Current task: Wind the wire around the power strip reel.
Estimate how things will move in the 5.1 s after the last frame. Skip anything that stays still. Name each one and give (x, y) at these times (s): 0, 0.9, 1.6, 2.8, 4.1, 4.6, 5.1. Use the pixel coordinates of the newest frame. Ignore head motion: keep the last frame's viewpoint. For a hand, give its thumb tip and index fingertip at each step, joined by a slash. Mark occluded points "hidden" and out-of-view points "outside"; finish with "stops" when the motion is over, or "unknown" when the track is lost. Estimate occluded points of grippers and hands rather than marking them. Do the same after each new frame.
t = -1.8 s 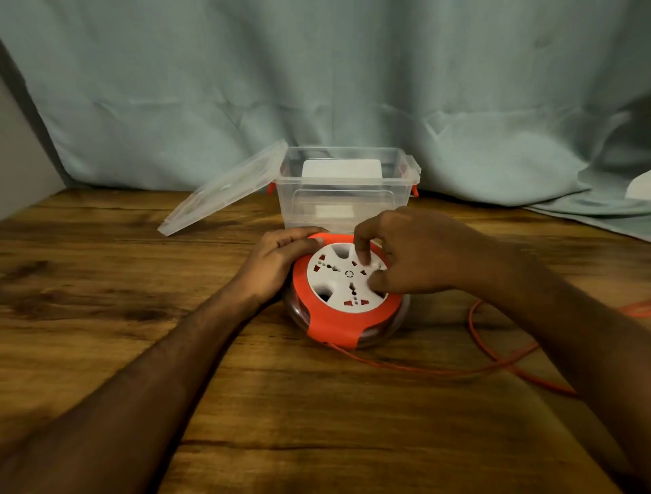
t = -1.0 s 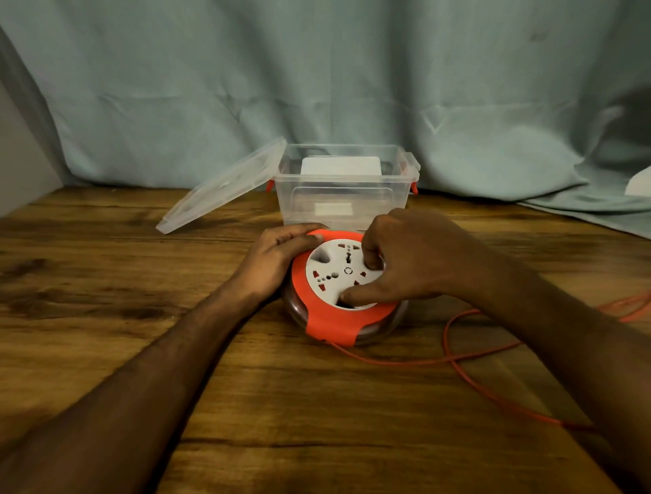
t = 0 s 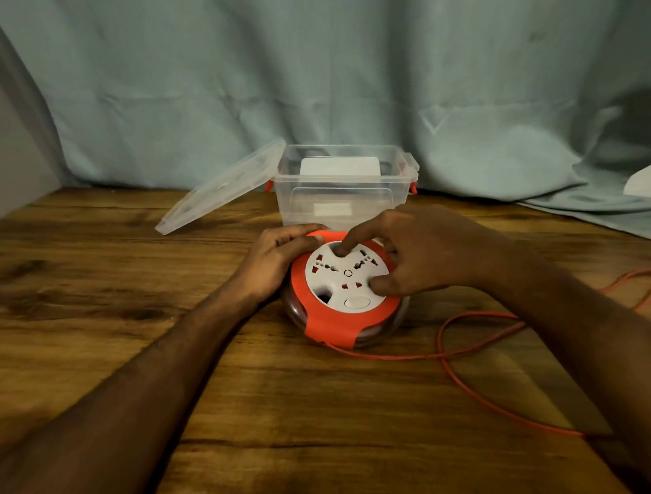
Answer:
right hand: (365, 285)/(334, 244) (326, 292)/(379, 272) (367, 289)/(331, 243) (351, 307)/(355, 262) (314, 280)/(365, 268) (354, 284)/(341, 256) (359, 297)/(341, 252)

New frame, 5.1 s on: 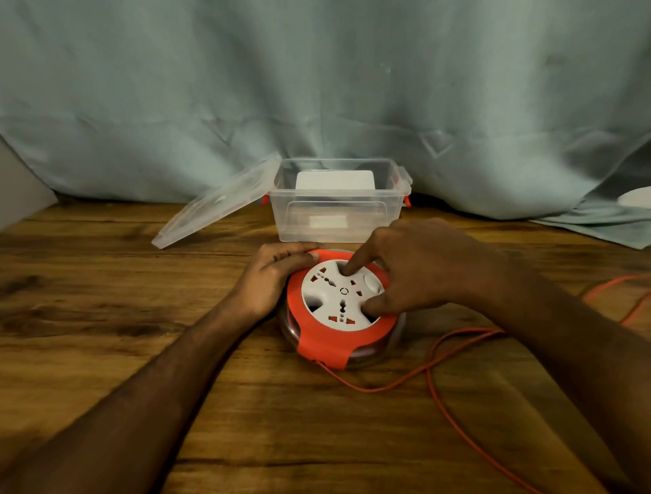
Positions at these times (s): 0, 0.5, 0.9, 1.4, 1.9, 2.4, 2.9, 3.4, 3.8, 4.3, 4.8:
left hand: (314, 254)/(333, 253) (309, 252)/(324, 248) (308, 252)/(325, 248) (309, 252)/(326, 244) (307, 251)/(319, 243) (305, 249)/(319, 242) (306, 250)/(318, 243) (307, 247)/(324, 240) (307, 248)/(320, 240) stops
right hand: (355, 311)/(337, 266) (325, 310)/(372, 285) (306, 297)/(358, 294) (358, 293)/(337, 272) (354, 304)/(331, 257) (318, 309)/(372, 284) (339, 288)/(338, 266) (362, 291)/(325, 253) (355, 305)/(337, 258) (324, 309)/(374, 281) (353, 283)/(331, 258)

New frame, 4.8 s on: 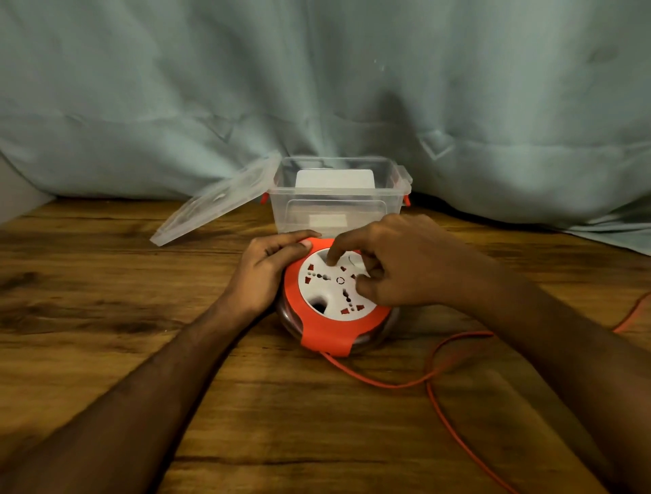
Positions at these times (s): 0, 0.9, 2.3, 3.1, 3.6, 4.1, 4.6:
right hand: (352, 281)/(330, 256) (341, 307)/(351, 265) (352, 309)/(340, 259) (340, 275)/(357, 264) (359, 300)/(327, 257) (335, 313)/(366, 279) (321, 290)/(374, 281)

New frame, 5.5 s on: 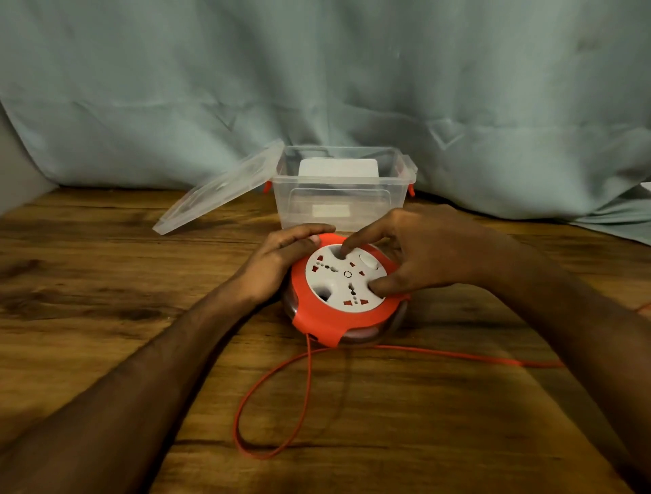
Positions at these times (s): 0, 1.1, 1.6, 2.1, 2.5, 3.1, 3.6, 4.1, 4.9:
orange and white power strip reel with orange cord: (345, 289) (339, 280) (333, 273) (336, 275) (322, 255) (311, 232) (330, 260) (341, 288) (339, 288)
left hand: (319, 241)/(332, 228) (311, 236)/(317, 219) (300, 230)/(313, 209) (302, 230)/(316, 208) (283, 221)/(295, 201) (262, 207)/(270, 194) (291, 228)/(298, 206) (310, 243)/(327, 226) (312, 242)/(328, 228)
right hand: (365, 290)/(335, 246) (311, 273)/(369, 270) (354, 274)/(331, 230) (325, 289)/(369, 262) (339, 223)/(363, 236) (333, 333)/(330, 329) (396, 325)/(386, 308) (363, 277)/(322, 246) (343, 304)/(354, 263)

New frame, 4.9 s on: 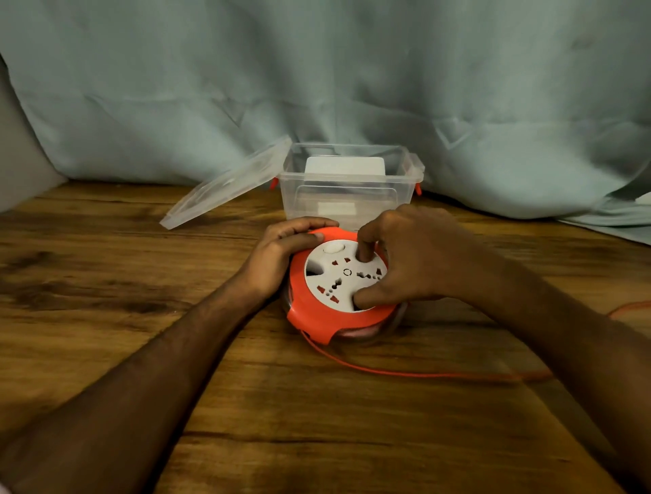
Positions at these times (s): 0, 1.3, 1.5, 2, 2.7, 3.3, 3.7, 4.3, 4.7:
right hand: (349, 301)/(360, 261) (361, 295)/(338, 247) (351, 306)/(351, 255) (316, 295)/(377, 274) (365, 291)/(333, 246) (343, 307)/(367, 267) (319, 295)/(375, 276) (367, 283)/(329, 243) (350, 303)/(353, 254)

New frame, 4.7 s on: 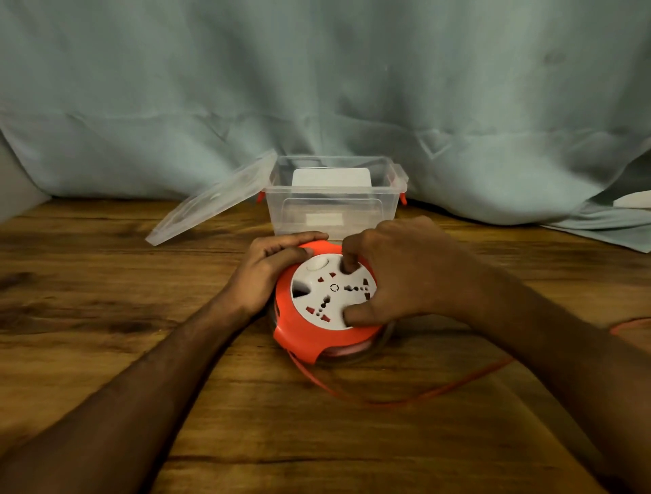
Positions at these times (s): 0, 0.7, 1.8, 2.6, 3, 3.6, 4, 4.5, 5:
right hand: (337, 315)/(340, 265) (306, 310)/(361, 289) (339, 318)/(333, 269) (301, 318)/(358, 289) (336, 301)/(319, 278) (357, 308)/(332, 252) (351, 320)/(346, 260) (332, 319)/(352, 268) (315, 315)/(365, 274)

